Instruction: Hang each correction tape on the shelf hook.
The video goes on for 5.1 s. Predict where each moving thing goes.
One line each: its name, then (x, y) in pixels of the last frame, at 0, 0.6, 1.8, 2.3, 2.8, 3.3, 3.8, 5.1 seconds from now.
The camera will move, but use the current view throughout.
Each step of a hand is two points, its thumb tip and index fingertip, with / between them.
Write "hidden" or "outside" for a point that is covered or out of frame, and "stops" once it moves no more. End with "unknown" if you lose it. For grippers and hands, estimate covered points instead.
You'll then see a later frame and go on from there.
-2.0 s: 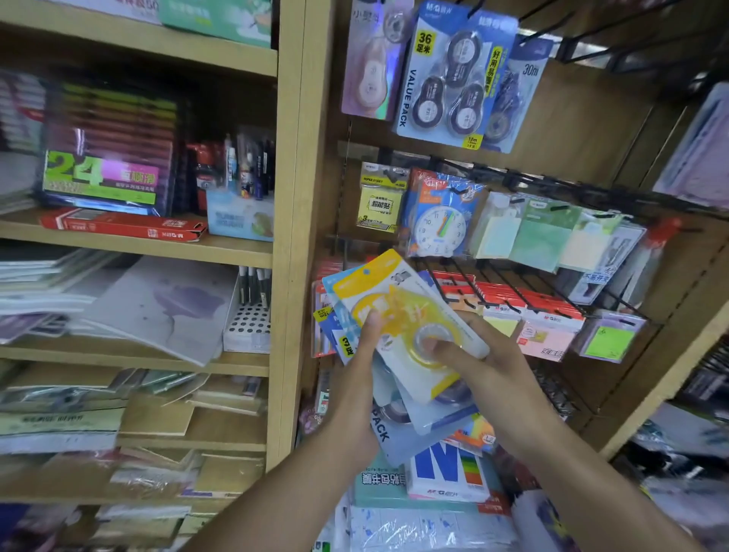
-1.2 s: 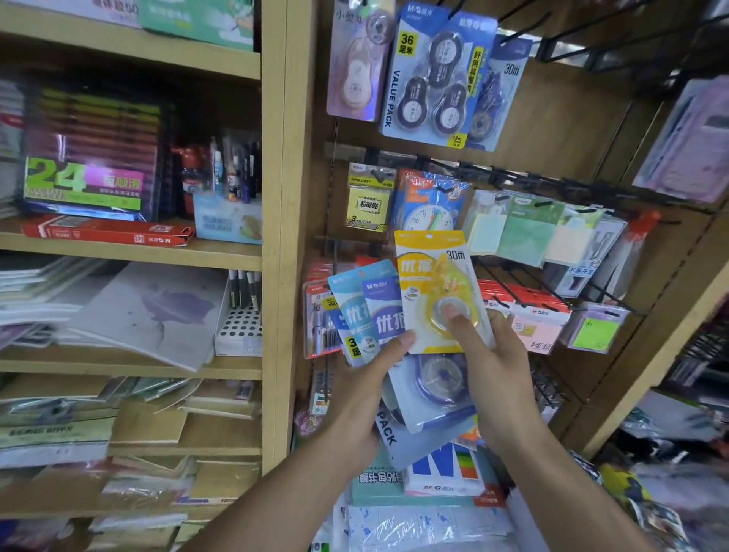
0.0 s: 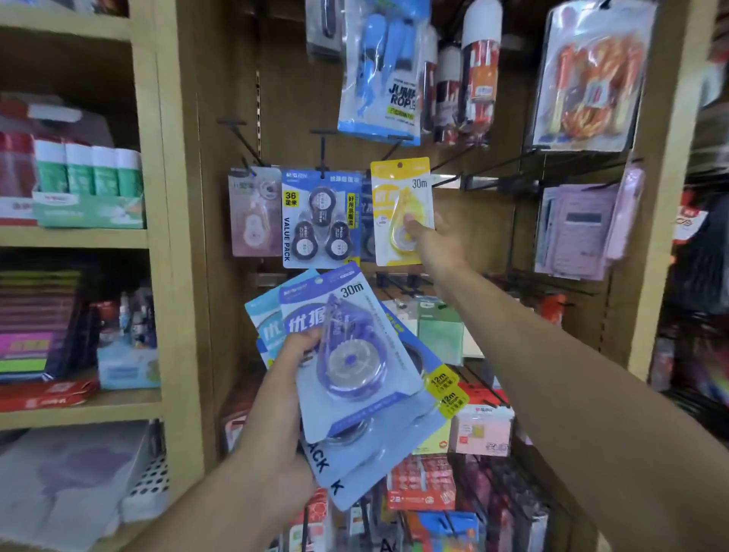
yellow correction tape pack: (402, 212) (397, 217) (362, 204) (362, 204) hidden hidden hidden hidden
purple 30m correction tape pack: (358, 333) (361, 290) (373, 267) (403, 192) (393, 214) (380, 214) (352, 227) hidden
teal 30m correction tape pack: (276, 306) (267, 266) (307, 280) (307, 268) (314, 264) (303, 286) (315, 305) (386, 216)
blue correction tape value pack: (374, 425) (384, 386) (364, 352) (351, 334) (352, 333) (344, 352) (342, 392) (296, 346)
right hand: (405, 214)/(405, 215) (409, 216)/(409, 216) (376, 292)/(391, 234) (392, 218)/(427, 176) (382, 234)/(416, 203) (362, 227)/(392, 210) (310, 375)/(336, 274) (376, 236)/(410, 203)

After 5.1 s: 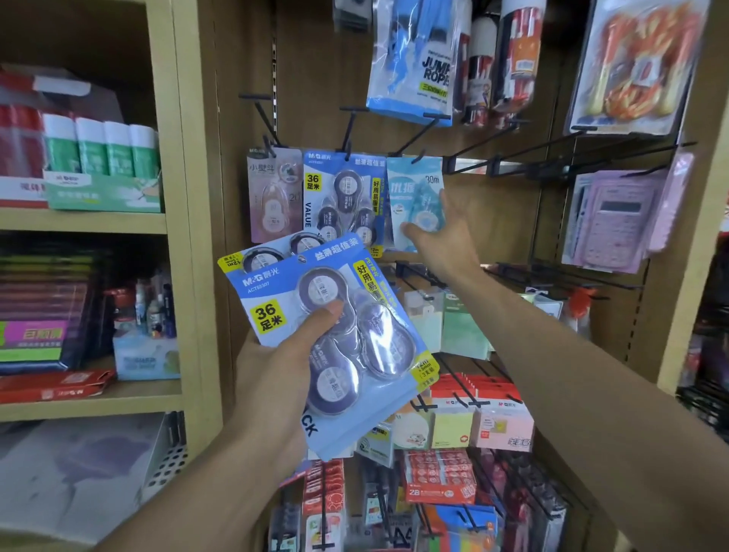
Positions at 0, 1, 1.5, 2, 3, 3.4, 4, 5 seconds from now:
teal 30m correction tape pack: (415, 203) (385, 196) stops
blue correction tape value pack: (333, 341) (330, 336) (355, 304) (352, 198) (353, 194) (350, 200) (350, 204) (336, 207)
blue correction tape value pack: hidden (339, 446) (312, 400) (281, 365) (269, 369) (258, 350) (277, 335) (367, 321)
blue correction tape value pack: (273, 253) (261, 272) (251, 299) (202, 277) (223, 253) (215, 241) (236, 236) (273, 330)
left hand: (342, 307)/(333, 302) (339, 316)/(318, 309) (324, 342)/(305, 322) (287, 320)/(247, 305) (279, 335)/(245, 293) (269, 327)/(235, 291) (286, 310)/(258, 276) (285, 342)/(280, 328)
right hand: (404, 224)/(440, 189) (343, 389)/(359, 291) (361, 337)/(394, 276) (356, 211)/(392, 176) (358, 205)/(394, 184) (361, 207)/(392, 186) (355, 220)/(373, 178) (367, 321)/(415, 276)

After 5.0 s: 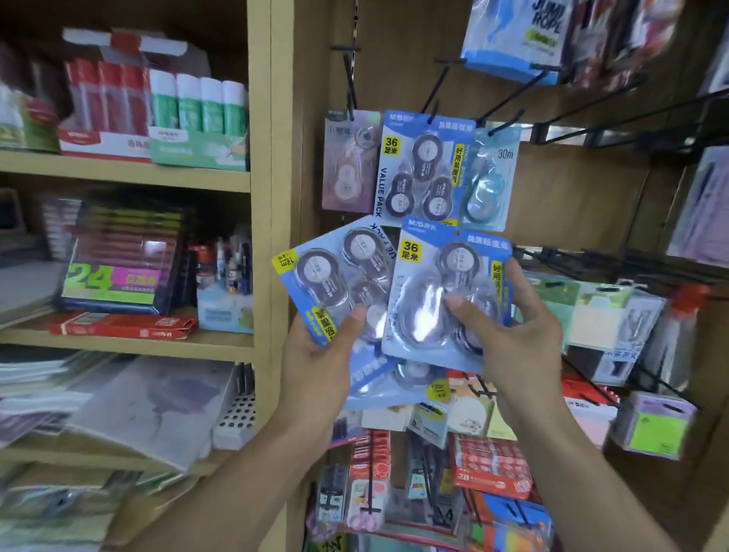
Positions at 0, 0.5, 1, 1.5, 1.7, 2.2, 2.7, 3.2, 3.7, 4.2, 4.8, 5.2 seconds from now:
blue correction tape value pack: (447, 296) (439, 160) (428, 173) (426, 171) (423, 171) (423, 171) (423, 171) hidden hidden hidden hidden hidden
blue correction tape value pack: (347, 296) (337, 301) (328, 298) (349, 295) (385, 299) (424, 198) (456, 166) (434, 171) (432, 172) hidden hidden hidden
blue correction tape value pack: (404, 385) (370, 386) (362, 383) (368, 380) (378, 402) (365, 314) (349, 302) (354, 290) (361, 280) (435, 166) (427, 173) (426, 175)
left hand: (360, 309)/(354, 294) (335, 317)/(305, 288) (328, 314)/(302, 284) (346, 304)/(315, 275) (368, 317)/(345, 284) (358, 311)/(333, 287) (344, 296)/(319, 278) (351, 285)/(325, 264) (357, 274)/(332, 254) (424, 178)/(377, 143) (404, 200)/(384, 158) (400, 230)/(390, 165)
right hand: (448, 295)/(501, 252) (432, 160)/(480, 126) (432, 165)/(465, 136) (415, 176)/(433, 138) (376, 291)/(354, 205) (446, 193)/(447, 188) (461, 182)/(504, 186) (440, 181)/(478, 195) (444, 189)/(473, 189) (433, 179)/(484, 125) (429, 176)/(459, 134) (432, 198)/(455, 146)

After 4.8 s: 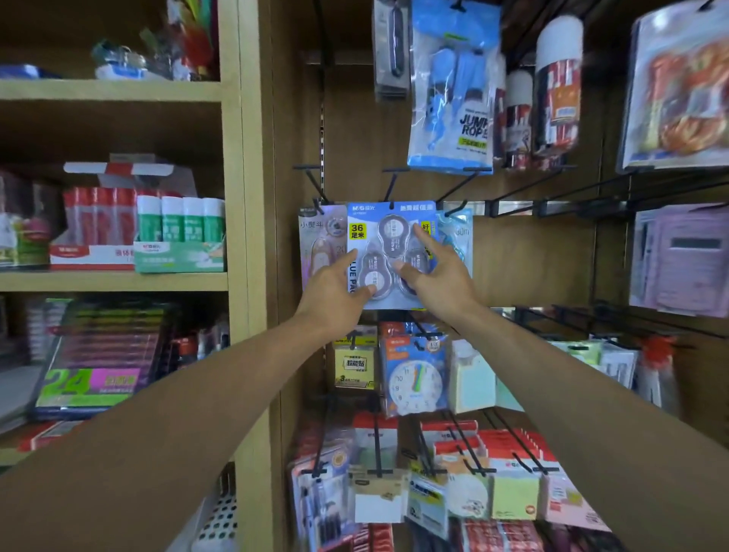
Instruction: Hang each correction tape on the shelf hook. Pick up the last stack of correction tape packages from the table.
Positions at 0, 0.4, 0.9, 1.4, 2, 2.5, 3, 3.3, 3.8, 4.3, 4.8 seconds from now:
mint green three-tape pack: hidden hidden outside outside outside outside outside outside outside (461, 501) (477, 412)
mint green three-tape pack: hidden hidden hidden hidden hidden hidden hidden hidden hidden (399, 442) (416, 362)
white and blue 40m correction tape pack: hidden hidden hidden hidden hidden hidden hidden hidden outside (376, 485) (400, 408)
left hand: (372, 283)/(351, 246) (372, 310)/(357, 251) (418, 529)/(419, 492) outside outside outside outside outside outside (404, 525)/(397, 496) (470, 435)/(428, 386)
right hand: (392, 261)/(415, 221) (399, 278)/(414, 230) (483, 494)/(473, 481) outside outside outside outside outside outside outside/(495, 473) (467, 457)/(521, 369)

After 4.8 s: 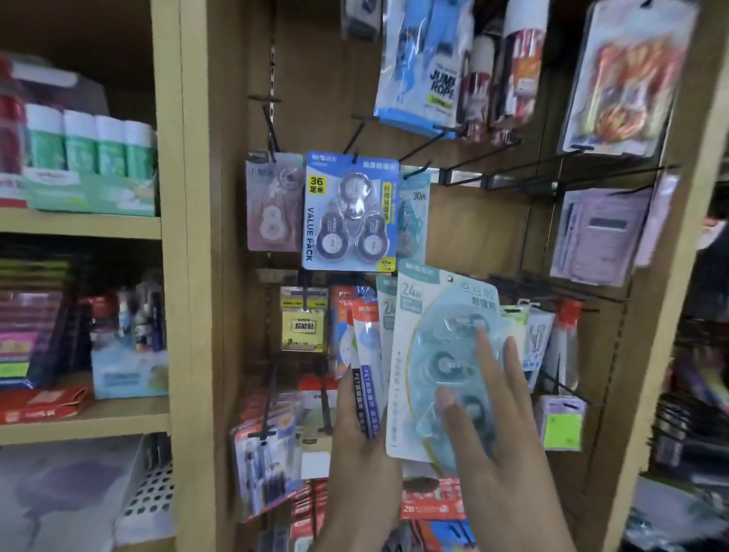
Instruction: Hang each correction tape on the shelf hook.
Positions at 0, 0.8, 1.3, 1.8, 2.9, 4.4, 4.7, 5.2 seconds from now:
mint green three-tape pack: (444, 364) (569, 249) (559, 215) (556, 213) (499, 227) stops
mint green three-tape pack: (385, 319) (478, 319) (538, 268) (522, 272) (482, 307) (556, 220) (560, 224) (553, 223)
white and blue 40m correction tape pack: (368, 364) (413, 316) (468, 260) (454, 260) (418, 312) (460, 339) (452, 346) (453, 338)
left hand: (443, 384)/(391, 343) (484, 343)/(456, 325) (535, 302)/(495, 264) (513, 306)/(483, 270) (504, 331)/(440, 302) (454, 317)/(444, 304) (442, 326)/(438, 315) (449, 324)/(438, 312)
right hand: (440, 405)/(490, 322) (548, 278)/(603, 236) (530, 257)/(572, 214) (523, 251)/(574, 208) (494, 342)/(498, 279) (517, 251)/(566, 209) (522, 252)/(572, 215) (517, 252)/(564, 213)

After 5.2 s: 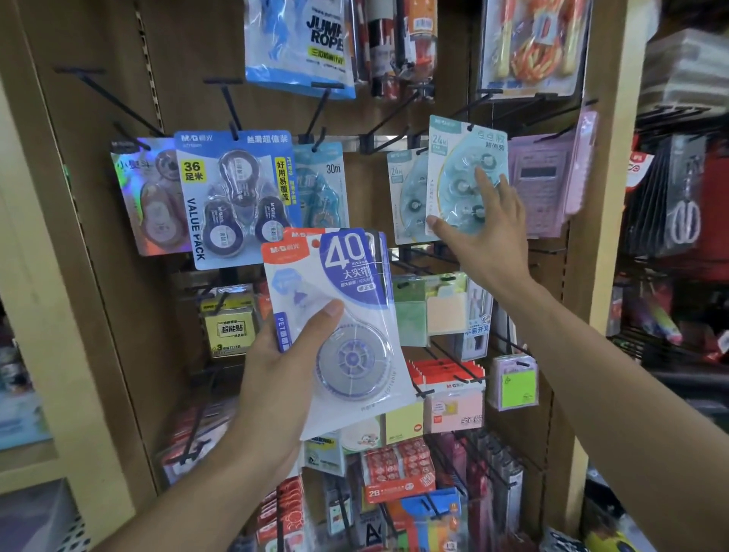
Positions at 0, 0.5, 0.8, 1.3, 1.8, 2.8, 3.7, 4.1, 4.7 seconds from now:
mint green three-tape pack: (467, 179) (440, 190) (413, 191) (385, 183) stops
white and blue 40m correction tape pack: (338, 330) (342, 330) (286, 333) (309, 344) (343, 293) (381, 181) (314, 187) stops
white and black 40m correction tape pack: hidden hidden (262, 229) (264, 257) (291, 311) (320, 319) (307, 320) (338, 287) (404, 177)
white and blue 40m correction tape pack: hidden hidden hidden hidden hidden hidden hidden (278, 326) (302, 314)
left hand: (339, 314)/(336, 299) (359, 312)/(349, 294) (312, 314)/(300, 291) (261, 300)/(295, 295) (306, 320)/(284, 310) (311, 314)/(302, 298) (253, 316)/(298, 304) (291, 335)/(288, 323) (281, 327)/(278, 307)
right hand: (435, 216)/(481, 166) (423, 233)/(442, 178) (411, 201)/(440, 168) (315, 395)/(343, 300) (345, 328)/(357, 272) (374, 194)/(384, 174) (298, 379)/(313, 308) (338, 332)/(342, 280) (391, 213)/(396, 180)

